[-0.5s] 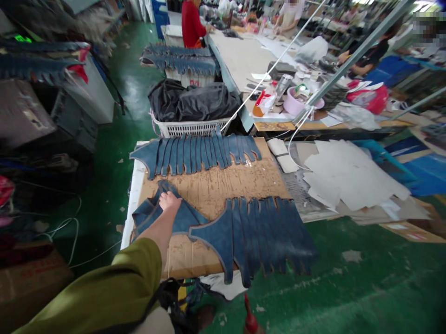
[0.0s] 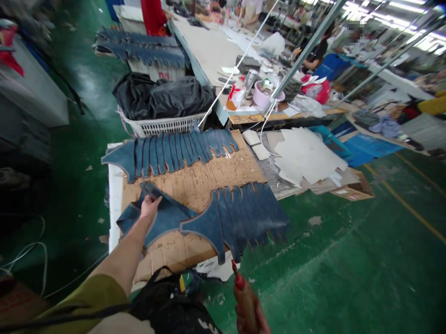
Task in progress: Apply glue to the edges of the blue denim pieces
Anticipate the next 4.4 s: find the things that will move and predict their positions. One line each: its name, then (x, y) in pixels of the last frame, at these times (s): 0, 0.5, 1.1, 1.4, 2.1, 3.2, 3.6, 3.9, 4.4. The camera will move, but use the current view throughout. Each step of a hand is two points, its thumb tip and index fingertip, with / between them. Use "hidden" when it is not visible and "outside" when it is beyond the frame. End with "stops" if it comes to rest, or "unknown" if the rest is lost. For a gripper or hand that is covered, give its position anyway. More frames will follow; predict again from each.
glue squeeze bottle with red nozzle: (257, 309) outside hidden hidden hidden outside outside hidden outside
blue denim piece: (141, 210) (110, 301) outside hidden hidden hidden hidden hidden hidden
left hand: (164, 195)/(160, 195) (115, 290)/(126, 275) unknown

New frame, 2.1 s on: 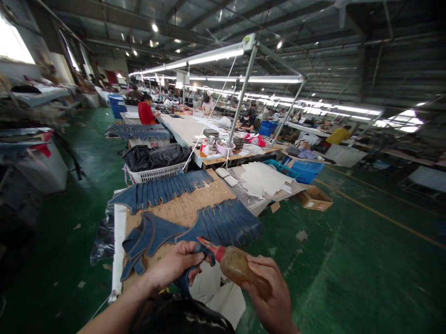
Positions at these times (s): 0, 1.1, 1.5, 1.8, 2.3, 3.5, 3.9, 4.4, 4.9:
glue squeeze bottle with red nozzle: (239, 266) (235, 249) (246, 254) (242, 264) (242, 252) (243, 268) (256, 259) (229, 245) (216, 238)
blue denim piece: (190, 271) (188, 255) (169, 224) (164, 224) (168, 222) (192, 223) (213, 241) (209, 235) (209, 254)
left hand: (208, 255)/(206, 267) (203, 242)/(198, 254) (188, 231)/(200, 227) (184, 228)/(197, 223) (185, 229)/(199, 225) (195, 191)/(193, 200) (203, 203)/(205, 202) unknown
right hand: (250, 282)/(251, 271) (241, 259)/(244, 249) (255, 259)/(253, 249) (253, 267)/(248, 258) (251, 254)/(249, 247) (252, 258)/(239, 251) (272, 264)/(264, 247) (239, 244)/(235, 237) (227, 233)/(225, 225)

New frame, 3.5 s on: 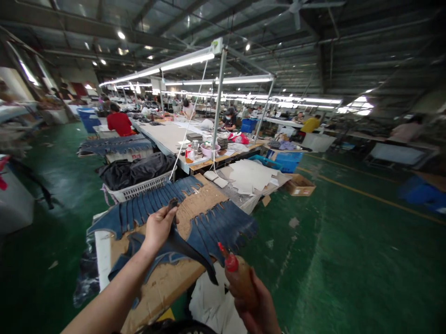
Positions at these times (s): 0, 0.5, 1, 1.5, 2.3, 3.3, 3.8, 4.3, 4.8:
glue squeeze bottle with red nozzle: (240, 281) (251, 270) (222, 259) (208, 255) (225, 241) (230, 249) (227, 253) (234, 254) (251, 256)
blue denim piece: (180, 245) (205, 259) (201, 253) (203, 274) (190, 252) (185, 271) (185, 273) (188, 277) (182, 242)
left hand: (178, 208)/(178, 218) (190, 218)/(192, 217) unknown
right hand: (247, 268)/(234, 263) (268, 273)/(258, 254) (232, 257)/(228, 248) (218, 247)/(216, 237) (230, 247)/(231, 238) (234, 257)/(235, 247) (236, 261)/(236, 253) (239, 262)/(240, 252) (258, 258)/(256, 249)

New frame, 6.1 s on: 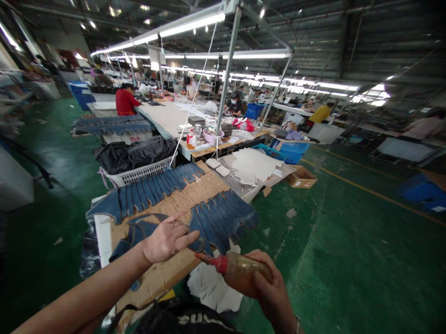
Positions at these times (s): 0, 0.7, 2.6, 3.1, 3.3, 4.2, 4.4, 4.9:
glue squeeze bottle with red nozzle: (243, 274) (201, 261) (199, 258) (210, 266) (216, 257) (232, 258) (235, 260) (245, 267)
blue denim piece: (157, 225) (177, 244) hidden (190, 227) stops
blue denim piece: (130, 240) (130, 240) (130, 240) (148, 232) (149, 229) (170, 262) (176, 278) (184, 281)
left hand: (187, 240)/(200, 235) (210, 220)/(211, 222) unknown
right hand: (253, 272)/(249, 263) (204, 262)/(204, 239) (202, 253)/(203, 255) (210, 245)/(209, 246) (209, 239)/(210, 238) (240, 262)/(240, 251) (243, 265)/(243, 256) (251, 276)/(253, 265)

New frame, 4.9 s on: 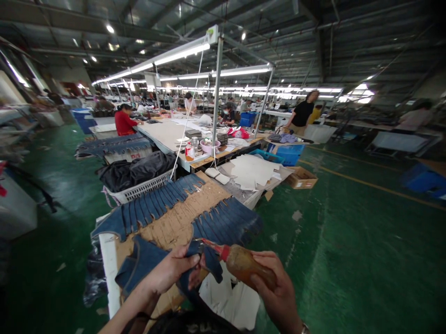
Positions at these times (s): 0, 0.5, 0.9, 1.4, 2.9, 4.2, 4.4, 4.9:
glue squeeze bottle with red nozzle: (246, 265) (244, 265) (241, 269) (251, 267) (244, 263) (218, 251) (221, 252) (230, 258)
blue denim piece: (190, 276) (189, 278) (185, 282) (152, 255) (162, 260) (199, 231) (202, 227) (191, 237)
left hand: (202, 259)/(203, 267) (202, 263)/(202, 273) (200, 267)/(198, 276) (185, 255)/(187, 263) (185, 248)/(185, 252) (174, 203)/(178, 215) (170, 230)/(178, 245) (186, 218)/(191, 220)
right hand: (253, 273)/(253, 263) (250, 273)/(251, 262) (249, 277)/(249, 266) (259, 267)/(256, 257) (251, 263)/(249, 254) (225, 244)/(222, 227) (228, 245)/(224, 229) (237, 246)/(229, 237)

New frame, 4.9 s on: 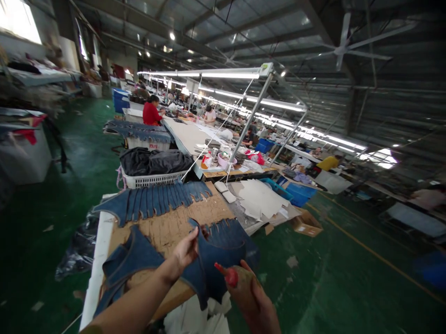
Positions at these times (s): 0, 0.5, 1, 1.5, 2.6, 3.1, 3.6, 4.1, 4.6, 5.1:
glue squeeze bottle with red nozzle: (242, 289) (248, 284) (252, 280) (246, 268) (249, 268) (248, 266) (245, 263) (248, 264) (253, 277) (254, 275)
blue denim piece: (215, 252) (214, 258) (208, 272) (211, 284) (212, 283) (212, 284) (214, 282) (213, 281) (184, 251) (182, 254)
left hand: (200, 227)/(204, 231) (212, 233)/(211, 233) (222, 246)/(217, 257) (224, 252)/(219, 258) (222, 250)/(218, 256) (224, 252)/(220, 259) (226, 251)/(220, 258) (222, 249)/(219, 260) (202, 246)/(217, 239) (202, 247)/(216, 241)
right hand: (253, 278)/(243, 264) (259, 284)/(247, 269) (259, 285)/(260, 274) (254, 275)/(255, 267) (257, 274)/(258, 266) (254, 270)/(255, 263) (252, 268)/(253, 260) (258, 268)/(258, 261) (260, 278)/(258, 271) (261, 274)/(258, 266)

